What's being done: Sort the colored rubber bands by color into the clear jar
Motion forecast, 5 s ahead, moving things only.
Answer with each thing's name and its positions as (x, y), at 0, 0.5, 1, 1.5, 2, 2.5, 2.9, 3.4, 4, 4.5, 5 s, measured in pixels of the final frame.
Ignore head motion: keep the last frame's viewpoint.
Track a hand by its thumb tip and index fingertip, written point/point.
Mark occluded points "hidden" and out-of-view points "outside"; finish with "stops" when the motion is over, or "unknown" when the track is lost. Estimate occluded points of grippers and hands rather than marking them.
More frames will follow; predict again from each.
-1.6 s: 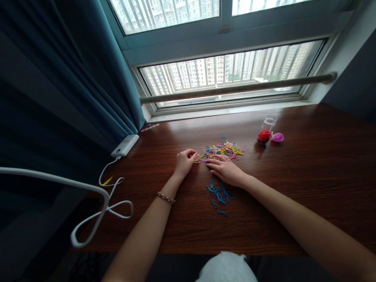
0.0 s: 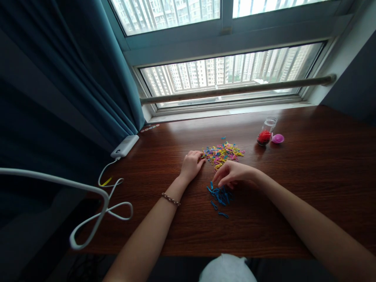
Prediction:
blue rubber band: hidden (202, 155) (202, 155) (204, 154) (202, 154) (229, 191) hidden hidden hidden hidden hidden
blue rubber band: hidden hidden hidden hidden hidden hidden hidden (207, 148) (205, 145) (221, 171) hidden
left hand: (205, 159)/(205, 157) (200, 157)/(199, 157) (197, 155)/(195, 155) (202, 159)/(206, 158) (201, 155)/(201, 154) (232, 189)/(227, 192) (201, 151)/(202, 150) (207, 148)/(206, 148) (205, 145)/(205, 145) (220, 172)/(222, 174) (206, 154)/(205, 156)
right hand: (221, 184)/(214, 182) (231, 146)/(230, 148) (232, 147)/(230, 149) (230, 154)/(227, 153) (230, 152)/(227, 151) (238, 144)/(234, 145) (225, 142)/(223, 142) (223, 139)/(223, 139) (241, 143)/(236, 139) (243, 147)/(234, 146) (246, 145)/(238, 142)

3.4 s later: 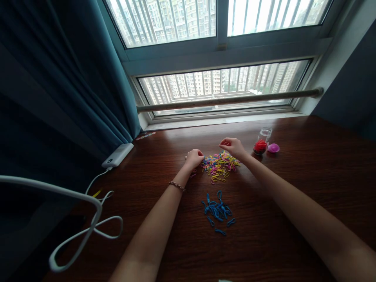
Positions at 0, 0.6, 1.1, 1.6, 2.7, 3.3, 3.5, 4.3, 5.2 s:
blue rubber band: (204, 157) (202, 154) (218, 183) hidden hidden hidden hidden hidden hidden
blue rubber band: hidden hidden hidden hidden hidden hidden hidden (225, 153) (229, 161)
left hand: (204, 157)/(203, 157) (202, 154)/(202, 155) (217, 184)/(218, 186) (202, 164)/(202, 166) (202, 167)/(201, 166) (198, 161)/(199, 160) (211, 177)/(214, 177) (204, 166)/(205, 165) (200, 165)/(201, 165)
right hand: (220, 148)/(220, 148) (238, 153)/(233, 149) (240, 157)/(231, 156) (243, 154)/(234, 151) (234, 163)/(228, 163) (233, 162)/(227, 160) (226, 164)/(220, 156) (227, 153)/(223, 152) (228, 163)/(228, 158)

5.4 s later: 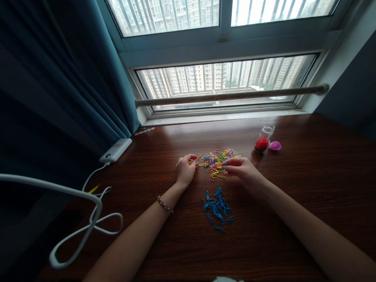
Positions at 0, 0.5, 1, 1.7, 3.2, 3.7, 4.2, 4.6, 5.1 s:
blue rubber band: (225, 164) (219, 172) hidden hidden hidden hidden hidden hidden hidden
blue rubber band: hidden hidden hidden hidden hidden hidden (208, 160) (205, 161) (220, 188)
left hand: (195, 160)/(197, 159) (208, 167)/(207, 166) (200, 160)/(201, 160) (198, 158)/(198, 157) (209, 167)/(212, 167) (205, 164)/(207, 162) (209, 166)/(211, 163) (204, 164)/(205, 163) (221, 184)/(216, 186)
right hand: (225, 168)/(223, 166) (220, 175)/(216, 173) (221, 167)/(215, 164) (230, 159)/(229, 158) (222, 167)/(217, 163) (222, 169)/(223, 169) (217, 170)/(212, 165) stops

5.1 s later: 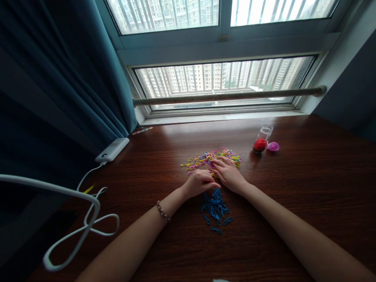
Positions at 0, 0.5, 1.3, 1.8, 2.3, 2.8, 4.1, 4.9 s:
left hand: (219, 184)/(213, 187) (199, 162)/(204, 159) (195, 157)/(193, 156) (195, 156)/(194, 154) (195, 155)/(196, 157) (195, 156)/(196, 156) (214, 173)/(220, 165) (209, 168)/(213, 161)
right hand: (214, 171)/(210, 165) (227, 160)/(219, 166) (205, 154)/(200, 152) (216, 156)/(214, 157) (225, 155)/(227, 155) (225, 159)/(226, 158) (226, 161)/(224, 161) (219, 173)/(216, 175)

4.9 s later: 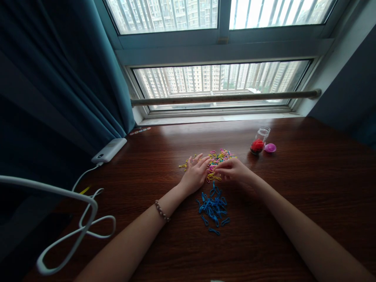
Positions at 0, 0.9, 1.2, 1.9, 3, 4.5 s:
blue rubber band: hidden hidden (208, 165) (205, 166) (199, 163) (226, 189)
left hand: (207, 169)/(212, 162) (209, 171)/(212, 169) (205, 168)/(209, 167) (203, 168)/(205, 169) (201, 164)/(202, 163) (221, 189)/(226, 188)
right hand: (217, 174)/(214, 176) (222, 168)/(215, 170) (224, 165)/(215, 165) (225, 159)/(228, 153) (226, 159)/(223, 158) (227, 159)/(227, 158)

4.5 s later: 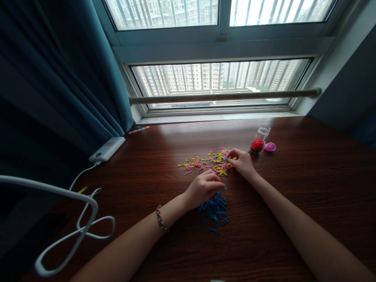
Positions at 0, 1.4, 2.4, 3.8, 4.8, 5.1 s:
left hand: (221, 188)/(225, 187) (210, 173)/(213, 169) (218, 174)/(224, 164) (209, 164)/(207, 158) (203, 163)/(207, 155) (200, 160)/(201, 158)

